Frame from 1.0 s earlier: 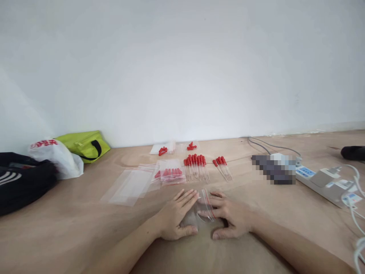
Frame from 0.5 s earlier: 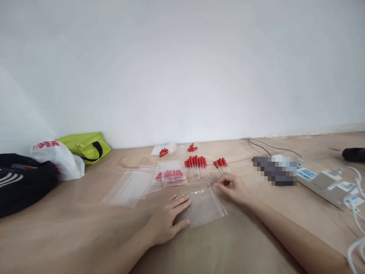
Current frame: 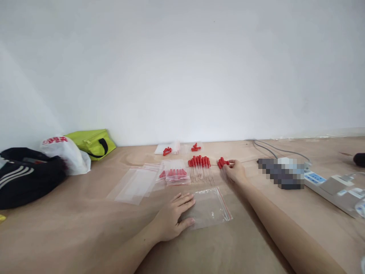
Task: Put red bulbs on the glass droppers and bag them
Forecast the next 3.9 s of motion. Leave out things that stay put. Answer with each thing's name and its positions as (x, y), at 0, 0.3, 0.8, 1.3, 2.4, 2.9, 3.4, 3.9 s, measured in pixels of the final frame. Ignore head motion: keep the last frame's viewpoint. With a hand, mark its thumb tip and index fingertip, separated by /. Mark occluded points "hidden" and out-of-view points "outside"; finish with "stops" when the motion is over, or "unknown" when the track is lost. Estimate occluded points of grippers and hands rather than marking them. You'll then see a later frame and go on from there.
glass dropper with red bulb: (229, 165) (229, 175) (236, 185) (230, 189) (205, 209) stops
glass dropper with red bulb: hidden (231, 171) (231, 171) (231, 171) (231, 171) (229, 168) (233, 175) (233, 187)
right hand: (225, 165)/(227, 162) (227, 171)/(234, 162) (235, 180)/(240, 174) (230, 183)/(234, 177) (228, 175)/(228, 175) (223, 168)/(226, 164) (232, 171)/(238, 162) (233, 181)/(240, 177)

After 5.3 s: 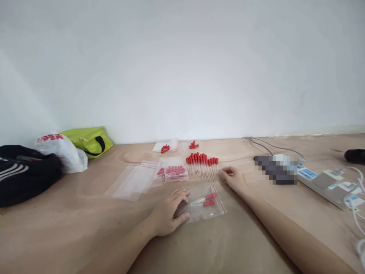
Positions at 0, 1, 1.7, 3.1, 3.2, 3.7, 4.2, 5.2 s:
glass dropper with red bulb: (217, 168) (231, 181) (211, 192) (198, 193) stops
glass dropper with red bulb: (214, 168) (214, 168) (214, 168) (220, 165) (220, 165) (230, 180) (225, 183) (200, 196)
left hand: (187, 215)/(189, 206) (187, 216)/(192, 201) (186, 215)/(191, 196) (187, 217)/(196, 203) (187, 216)/(196, 202) (188, 215)/(196, 200) (188, 216)/(196, 199) (188, 216)/(196, 203)
right hand: (220, 172)/(221, 174) (231, 176)/(239, 168) (213, 191)/(215, 192) unknown

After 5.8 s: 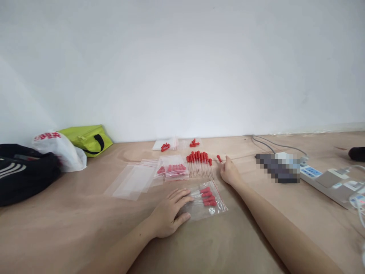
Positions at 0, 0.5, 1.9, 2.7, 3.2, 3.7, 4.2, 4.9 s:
clear zip bag: (204, 200) (204, 200) (203, 199) (203, 201) (202, 202) (205, 205) (229, 168) (232, 166)
glass dropper with red bulb: (221, 164) (230, 181) (227, 182) (215, 192) (205, 200) hidden hidden hidden
left hand: (188, 216)/(194, 202) (188, 215)/(196, 199) (188, 214)/(197, 198) (188, 215)/(196, 198) (188, 216)/(197, 198) (190, 219)/(198, 202) (143, 178)/(136, 172) (130, 179)/(133, 180)
right hand: (223, 165)/(224, 156) (229, 178)/(236, 170) (231, 178)/(232, 175) (217, 191)/(220, 192) (212, 197)/(208, 200) (211, 194)/(216, 194) (242, 165)/(241, 168) (239, 174)/(248, 170)

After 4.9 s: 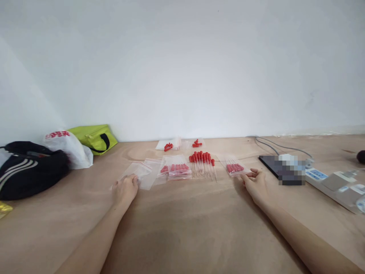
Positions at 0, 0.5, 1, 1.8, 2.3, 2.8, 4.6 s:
clear zip bag: (130, 177) (199, 196) (199, 198) (200, 198) (203, 198) (203, 198) (206, 201)
glass dropper with red bulb: (214, 170) (214, 170) (214, 170) (214, 170) (213, 167) hidden (207, 201)
left hand: (134, 177)/(136, 178) (198, 219)/(202, 200) (193, 221)/(201, 206) (188, 206)/(196, 198) (191, 207)/(200, 200) (191, 210)/(199, 200) (189, 208)/(188, 206)
right hand: (242, 174)/(251, 171) (226, 182)/(225, 183) (220, 203)/(214, 199) (224, 220)/(214, 210) (214, 167)/(214, 163) unknown

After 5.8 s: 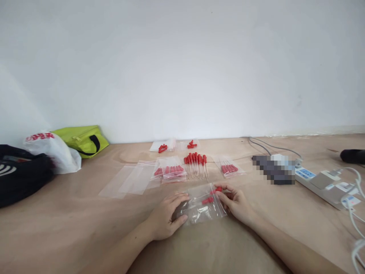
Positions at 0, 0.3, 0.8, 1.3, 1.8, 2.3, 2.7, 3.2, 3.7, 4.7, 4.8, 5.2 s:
glass dropper with red bulb: (212, 194) (202, 202) (198, 196) stops
glass dropper with red bulb: (206, 167) (206, 167) (205, 166) (214, 172) (228, 180) (225, 183) (218, 190) (200, 199) stops
glass dropper with red bulb: hidden hidden hidden hidden (205, 167) (205, 167) (205, 167) (205, 167) (211, 172) (229, 187) (227, 188) (218, 191)
left hand: (185, 217)/(192, 201) (185, 218)/(193, 202) (187, 220)/(197, 210) (186, 220)/(197, 210) (186, 220)/(194, 209) (186, 219)/(195, 204) stops
right hand: (217, 191)/(216, 187) (211, 194)/(215, 202) (206, 164)/(208, 162) unknown

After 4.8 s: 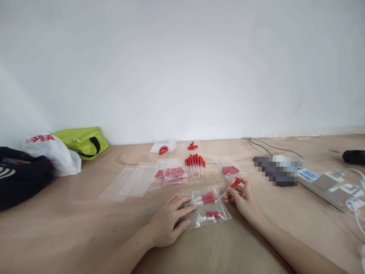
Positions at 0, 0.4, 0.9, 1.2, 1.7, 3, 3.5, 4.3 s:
clear zip bag: (205, 207) (206, 206) (206, 208) (206, 208) (207, 208) (206, 207) (208, 208) (228, 165)
glass dropper with red bulb: (229, 190) (221, 193) (205, 208) (206, 209) (206, 209) (206, 209) (206, 209) hidden
glass dropper with red bulb: (205, 170) (205, 170) (205, 170) (205, 170) (215, 167) (213, 202) (206, 206) hidden
left hand: (188, 222)/(198, 209) (188, 222)/(198, 208) (187, 222)/(198, 208) (188, 223)/(199, 211) (187, 223)/(198, 208) (187, 222)/(198, 202) (189, 223)/(199, 205) (181, 207)/(186, 199)
right hand: (228, 185)/(236, 180) (226, 188)/(230, 188) (217, 198)/(214, 201) (212, 171)/(212, 171) (213, 167)/(214, 157) (217, 200)/(222, 202) (212, 192)/(217, 196) (235, 162)/(237, 164)

